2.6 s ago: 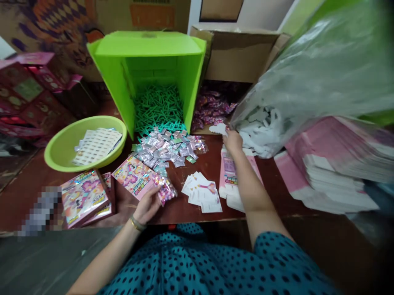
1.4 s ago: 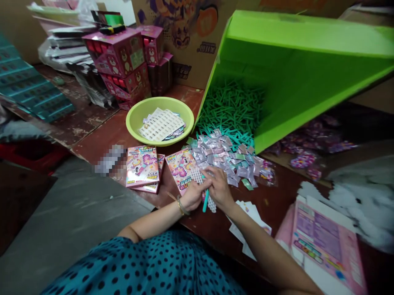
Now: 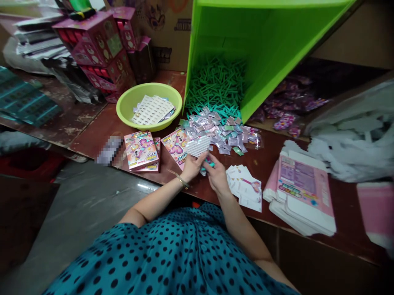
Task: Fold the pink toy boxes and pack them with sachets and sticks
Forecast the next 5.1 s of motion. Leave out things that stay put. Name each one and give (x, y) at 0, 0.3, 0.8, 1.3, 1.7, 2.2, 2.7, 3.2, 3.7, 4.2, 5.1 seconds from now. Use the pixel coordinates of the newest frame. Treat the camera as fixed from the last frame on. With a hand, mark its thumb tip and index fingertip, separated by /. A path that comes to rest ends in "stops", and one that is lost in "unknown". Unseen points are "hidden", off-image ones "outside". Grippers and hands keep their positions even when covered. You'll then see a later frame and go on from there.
pink toy box: (177, 146) (177, 146) (177, 146) (177, 146) (175, 146) (183, 139) (184, 149) (192, 156) (203, 166) (205, 173) (197, 159)
white pegboard with bead sachet and teal stick: (201, 152) (220, 155) (227, 165) (221, 160) (212, 156) (235, 170) (231, 179) (246, 162) (210, 153) hidden hidden
white sticker sheets: (152, 110) (151, 110) (145, 105) (159, 108) (155, 110) stops
left hand: (213, 157)/(207, 149) (176, 125)/(175, 117) (148, 109)/(149, 103) (152, 113)/(152, 102) (184, 170)/(194, 155) (181, 152)/(188, 143) (175, 148)/(179, 149) (183, 153)/(186, 155) (193, 137)/(190, 147) (202, 140)/(196, 149) (185, 136)/(187, 145)
right hand: (203, 160)/(203, 149) (219, 160)/(220, 152) (226, 168)/(231, 163) (222, 164)/(226, 158) (226, 166)/(229, 158) (238, 183)/(240, 171) (234, 189)/(237, 177) (241, 179)/(251, 166) (215, 152)/(214, 151) unknown

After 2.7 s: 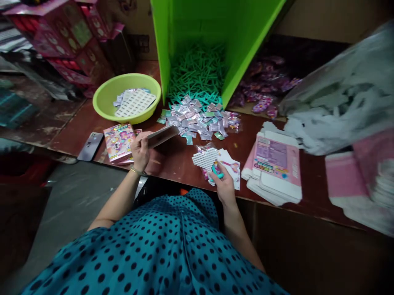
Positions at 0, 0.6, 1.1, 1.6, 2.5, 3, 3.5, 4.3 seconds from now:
pink toy box: (159, 137) (164, 142) (174, 151) (174, 156) (168, 144) (167, 139) (162, 147) (170, 147)
white pegboard with bead sachet and teal stick: (208, 162) (213, 143) (178, 136) hidden hidden hidden hidden hidden
left hand: (146, 136)/(153, 137) (152, 139)/(159, 142) (160, 123)/(163, 134) (168, 124)/(167, 135) (152, 122)/(160, 132) (160, 143)/(163, 133) (155, 133)/(161, 128) (158, 139)/(160, 132)
right hand: (210, 171)/(214, 160) (210, 159)/(218, 146) (181, 135)/(182, 135) unknown

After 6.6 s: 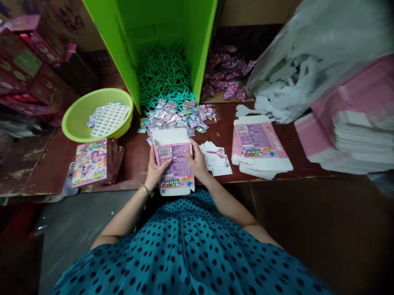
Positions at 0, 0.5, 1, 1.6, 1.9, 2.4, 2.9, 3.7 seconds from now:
pink toy box: (174, 164) (162, 184) (158, 190) (156, 193) (155, 191) (160, 162) (144, 170) (126, 162)
left hand: (169, 159)/(154, 142) (148, 167)/(149, 165) (146, 171)/(148, 160) (142, 178)/(149, 174) (137, 175)/(145, 175) (155, 167)/(151, 156) (168, 174)/(167, 163) (118, 167)/(124, 166)
right hand: (183, 155)/(184, 144) (167, 159)/(166, 157) (161, 165)/(154, 165) (160, 181)/(154, 175) (162, 176)/(158, 169) (165, 169)/(165, 159) (168, 152)/(168, 144) (174, 148)/(171, 141)

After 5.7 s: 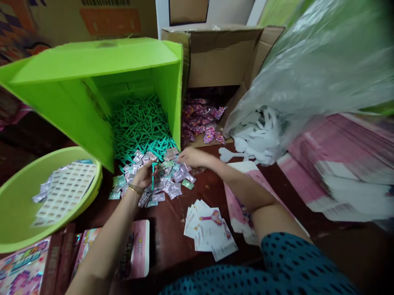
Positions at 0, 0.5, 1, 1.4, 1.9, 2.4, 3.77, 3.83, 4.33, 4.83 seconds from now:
pink toy box: (120, 252) (120, 252) (120, 252) (120, 252) (98, 271) outside (128, 273) (131, 280) (124, 285) outside
white pegboard with bead sachet and teal stick: (153, 174) (177, 169) (186, 176) (170, 192) (175, 209) (136, 268) hidden hidden hidden hidden
left hand: (153, 159)/(158, 161) (176, 163)/(180, 166) (182, 173)/(185, 173) (173, 189)/(172, 184) (143, 265)/(141, 244) outside/(99, 268) (107, 260)/(116, 252) (110, 262)/(119, 254) outside/(116, 263) outside
right hand: (177, 162)/(179, 165) (182, 175)/(179, 164) (204, 165)/(199, 157) (174, 193)/(170, 182) (179, 218)/(179, 207) (136, 278)/(132, 254) (137, 256)/(118, 255) (130, 269)/(111, 273) (135, 282)/(118, 274) (176, 245)/(170, 220)

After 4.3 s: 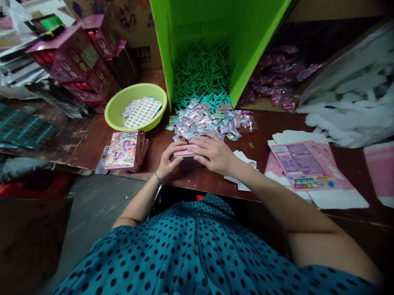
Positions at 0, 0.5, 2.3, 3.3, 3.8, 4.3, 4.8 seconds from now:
pink toy box: (187, 153) (149, 140) (117, 148) stops
pink toy box: (308, 168) (308, 168) (201, 163) (177, 189) (178, 192) (178, 163) (162, 165)
small silver sachet: hidden hidden hidden (193, 205) (193, 205) (193, 205) (194, 186)
left hand: (177, 152)/(183, 143) (151, 166)/(135, 147) (184, 161)/(167, 141) (164, 169)/(168, 160) (160, 180)/(163, 177) (153, 157)/(156, 147) (190, 169)/(186, 153)
right hand: (194, 154)/(184, 147) (220, 155)/(220, 138) (201, 163)/(206, 150) (175, 168)/(170, 166) (183, 180)/(178, 174) (172, 180)/(168, 163) (191, 158)/(189, 153)

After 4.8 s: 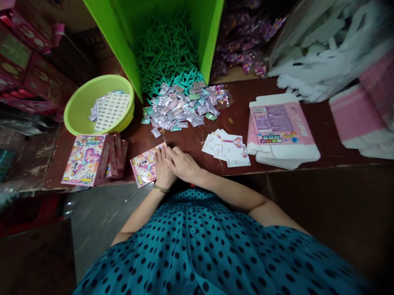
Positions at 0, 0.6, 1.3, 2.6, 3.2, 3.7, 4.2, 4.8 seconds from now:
pink toy box: (148, 166) (138, 157) (149, 158) (132, 153) (151, 153) (153, 151) stops
white instruction cards: (227, 147) (227, 147) (227, 147) (220, 146) (223, 133) (224, 134) (220, 139) (223, 146)
small silver sachet: (183, 179) (182, 162) hidden hidden hidden hidden hidden hidden
left hand: (176, 162)/(167, 147) (128, 163)/(133, 163) (151, 169)/(154, 158) (123, 155)/(130, 147) (167, 166)/(170, 156) (174, 166)/(174, 153) (217, 163)/(215, 152) (215, 159)/(210, 137)
right hand: (172, 152)/(170, 147) (181, 177)/(179, 163) (203, 155)/(206, 141) (207, 159)/(207, 149) (211, 133)/(216, 122) (216, 133)/(218, 122) (218, 130)/(220, 121) (233, 151)/(233, 136)

